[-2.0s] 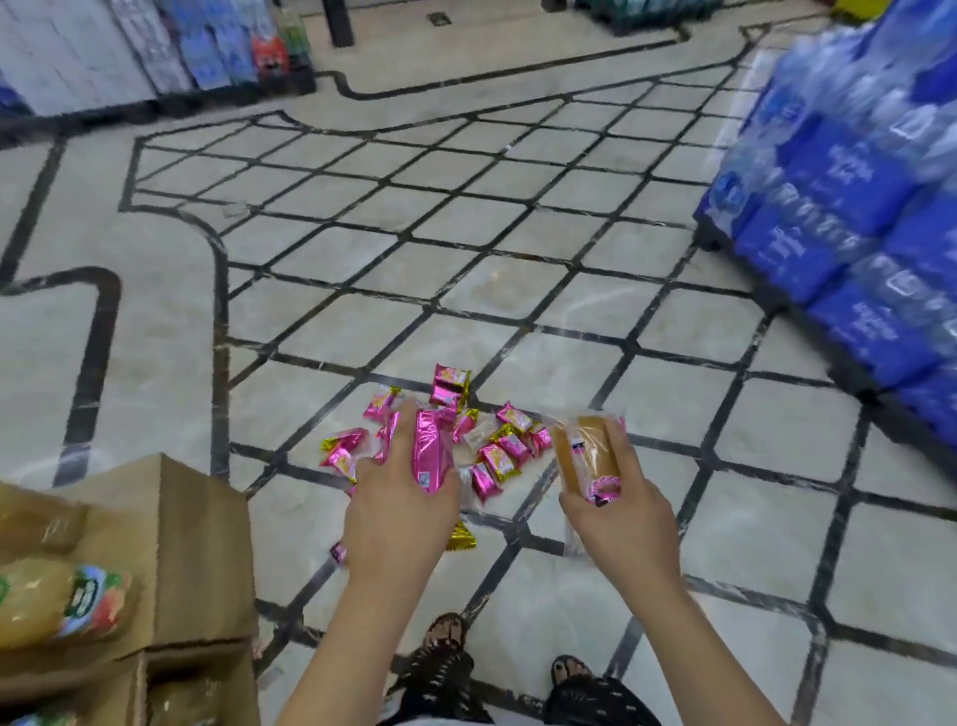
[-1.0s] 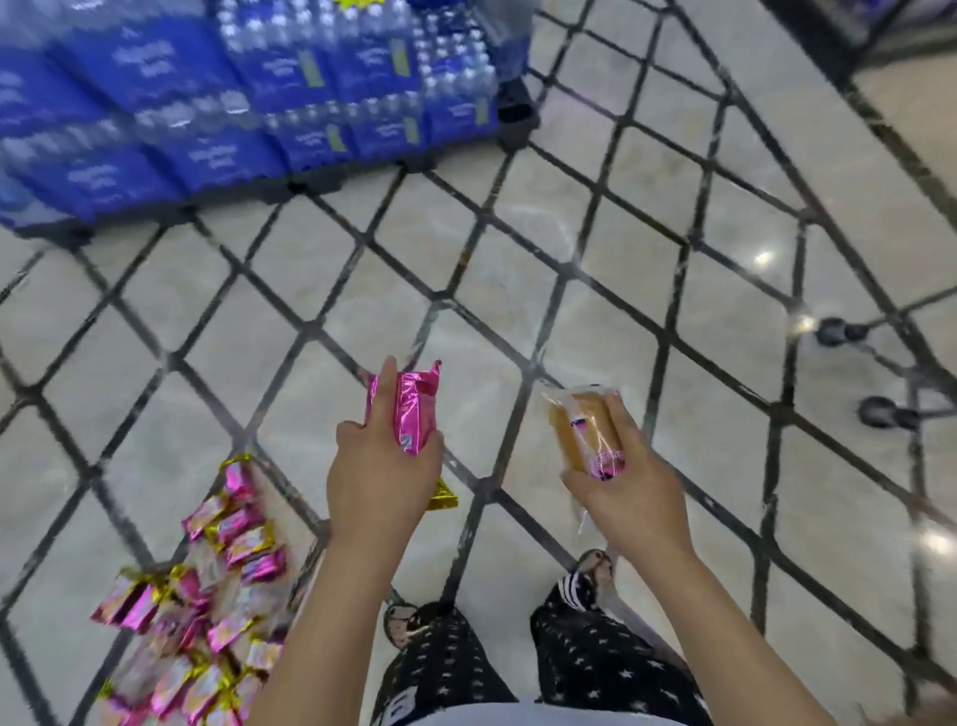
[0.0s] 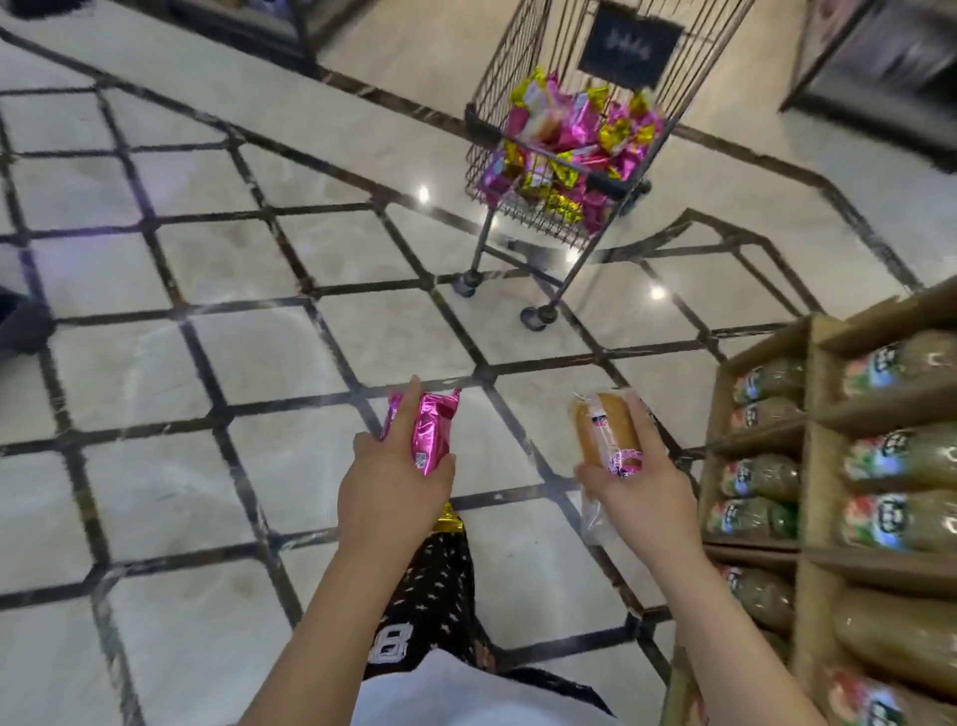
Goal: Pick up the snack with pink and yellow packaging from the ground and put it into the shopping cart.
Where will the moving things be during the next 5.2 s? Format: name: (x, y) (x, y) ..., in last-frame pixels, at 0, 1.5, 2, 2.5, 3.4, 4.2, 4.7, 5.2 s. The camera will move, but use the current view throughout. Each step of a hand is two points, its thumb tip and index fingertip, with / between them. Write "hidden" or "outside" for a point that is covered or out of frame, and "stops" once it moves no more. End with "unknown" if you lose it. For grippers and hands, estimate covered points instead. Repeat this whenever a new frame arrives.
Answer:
pink and yellow snack pack: (431, 431) outside hidden hidden hidden hidden hidden hidden
clear-wrapped bread snack: (609, 436) (657, 111) (647, 108) (647, 108) hidden hidden hidden hidden
left hand: (454, 444)/(414, 370) outside outside (726, 122)/(750, 112) (666, 549)/(724, 578) outside outside outside
right hand: (582, 462)/(634, 387) outside (693, 60)/(743, 85) (730, 194)/(774, 239) (538, 633)/(510, 716) outside outside outside

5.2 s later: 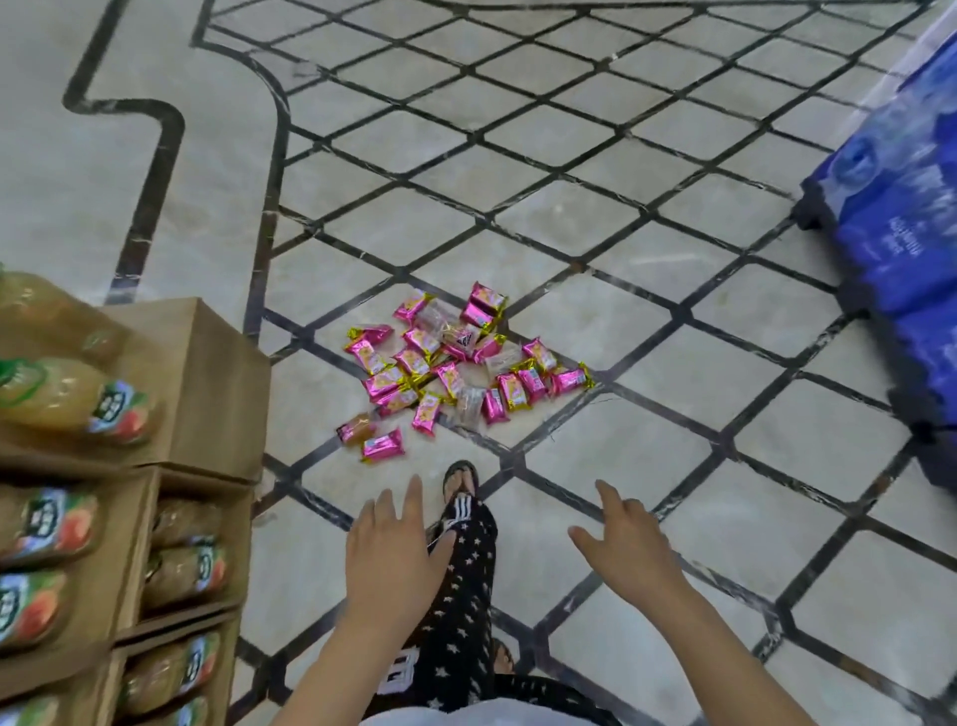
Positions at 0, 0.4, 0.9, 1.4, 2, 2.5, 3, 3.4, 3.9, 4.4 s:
clear-wrapped pale snack: (470, 407) (470, 407) (470, 407) (469, 399) (462, 317) (462, 140) (537, 83) (581, 180) (789, 419) outside
pink and yellow snack pack: (532, 382) (532, 382) (532, 382) (530, 377) (513, 305) (526, 142) (614, 123) (654, 281) (813, 599) outside
left hand: (453, 520)/(410, 464) (458, 382)/(432, 354) (475, 385)/(457, 366) (480, 405)/(466, 383) (474, 324)/(454, 296) (474, 155)/(452, 102) (552, 96)/(526, 19) (592, 202)/(593, 114) (778, 446)/(875, 375) outside
right hand: (571, 521)/(598, 477) (565, 403)/(588, 385) (539, 384)/(548, 362) (521, 386)/(529, 360) (505, 307)/(518, 282) (520, 141)/(531, 101) (601, 119)/(638, 61) (640, 265)/(708, 231) (810, 569)/(954, 620) outside

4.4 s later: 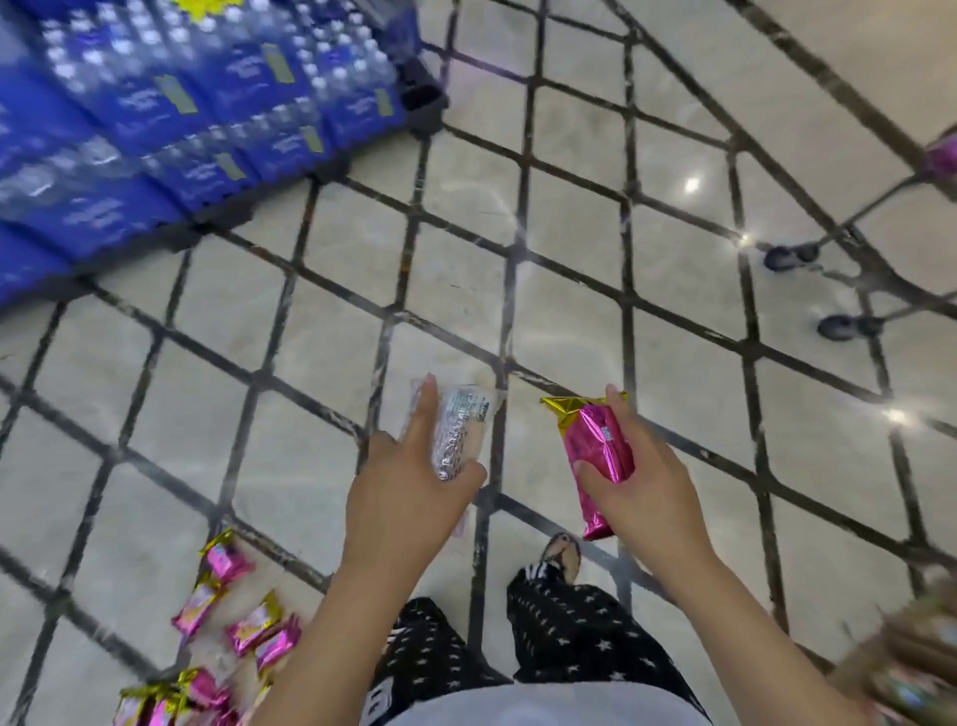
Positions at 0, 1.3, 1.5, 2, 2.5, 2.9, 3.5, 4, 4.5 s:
clear-wrapped pale snack: (456, 431) outside outside outside outside outside hidden hidden hidden
pink and yellow snack pack: (598, 457) outside outside outside outside hidden hidden hidden hidden
left hand: (475, 447)/(428, 365) outside outside outside outside outside outside outside (937, 337)/outside
right hand: (575, 453)/(614, 377) outside outside outside outside outside outside outside (849, 331)/(771, 363)

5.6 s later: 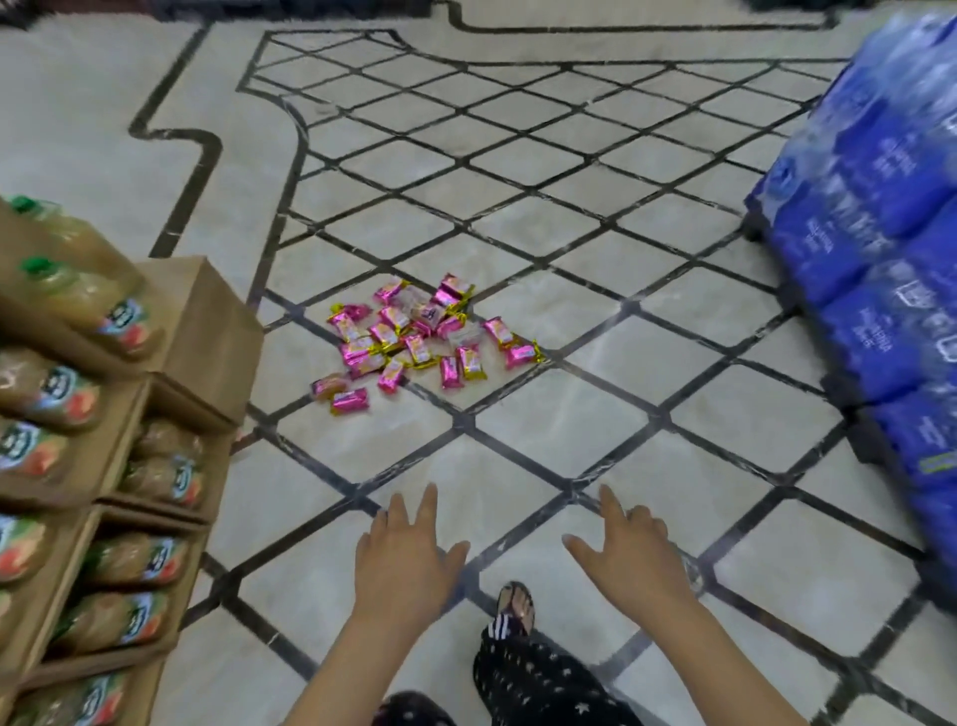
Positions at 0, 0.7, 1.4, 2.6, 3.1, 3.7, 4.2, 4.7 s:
pink and yellow snack pack: (471, 361) (471, 361) (471, 361) (432, 290) (357, 179) (394, 287) (376, 480) outside
pink and yellow snack pack: (520, 355) (520, 355) (520, 355) (491, 280) (424, 161) (410, 230) (348, 366) outside
left hand: (467, 530)/(427, 471) (499, 279)/(467, 251) (503, 298)/(479, 286) (449, 291)/(426, 273) (380, 187)/(336, 153) (411, 278)/(351, 279) (388, 457)/(328, 520) outside
right hand: (566, 524)/(608, 476) (570, 280)/(595, 255) (553, 299)/(555, 279) (495, 287)/(480, 261) (423, 173)/(408, 133) (424, 241)/(377, 214) (369, 372)/(302, 369) outside

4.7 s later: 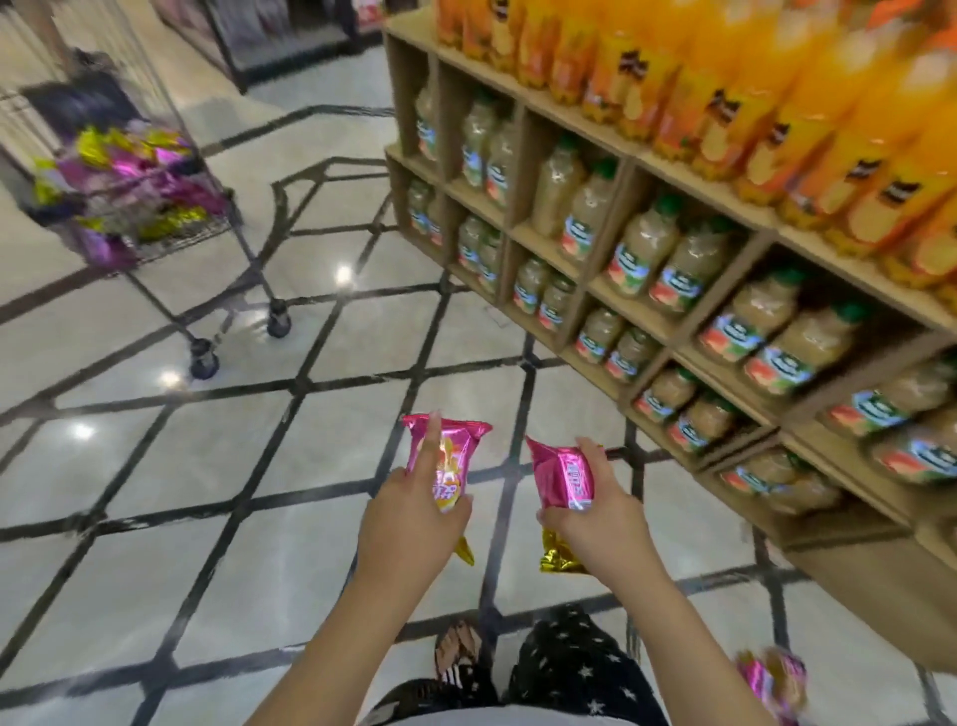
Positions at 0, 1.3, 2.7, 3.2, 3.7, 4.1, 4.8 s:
pink and yellow snack pack: (446, 464) (242, 192) (82, 68) hidden hidden hidden hidden
pink and yellow snack pack: (564, 484) (323, 182) (133, 59) hidden hidden hidden hidden
left hand: (467, 481)/(424, 403) (265, 203)/(204, 178) (105, 80)/(50, 62) (53, 73)/(4, 65) (103, 77)/(72, 60) (210, 120)/(199, 101) (364, 200)/(383, 180)
right hand: (543, 502)/(580, 432) (314, 189)/(313, 157) (124, 62)/(124, 47) (63, 70)/(106, 63) (136, 85)/(182, 84) (239, 134)/(289, 143) (380, 226)/(420, 257)

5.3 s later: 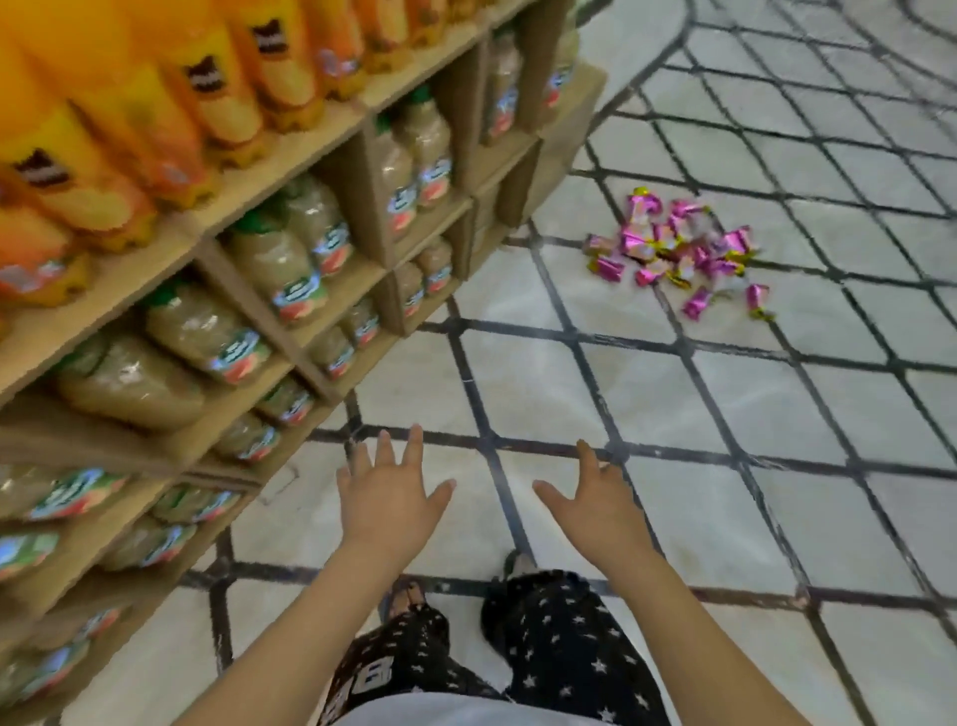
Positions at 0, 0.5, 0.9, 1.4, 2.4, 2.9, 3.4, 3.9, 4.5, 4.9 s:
pink and yellow snack pack: (652, 271) (652, 271) (652, 271) (652, 271) (652, 271) (657, 259) (737, 150) (797, 36) (759, 69) (723, 270)
pink and yellow snack pack: (698, 302) (698, 302) (698, 302) (698, 302) (698, 302) (698, 296) (787, 190) (861, 68) (771, 46) (710, 184)
left hand: (453, 470)/(414, 415) (697, 331)/(665, 282) (762, 265)/(734, 226) (758, 163)/(742, 137) (677, 260)/(673, 239) (656, 270)/(666, 246) (730, 168)/(746, 133) (801, 56)/(795, 13) (766, 85)/(747, 41) (731, 252)/(701, 275)
right hand: (539, 475)/(585, 435) (760, 346)/(795, 336) (813, 280)/(841, 286) (805, 206)/(828, 222) (701, 276)/(723, 277) (691, 299)/(713, 285) (779, 191)/(806, 176) (843, 72)/(888, 48) (767, 62)/(759, 17) (725, 204)/(680, 161)

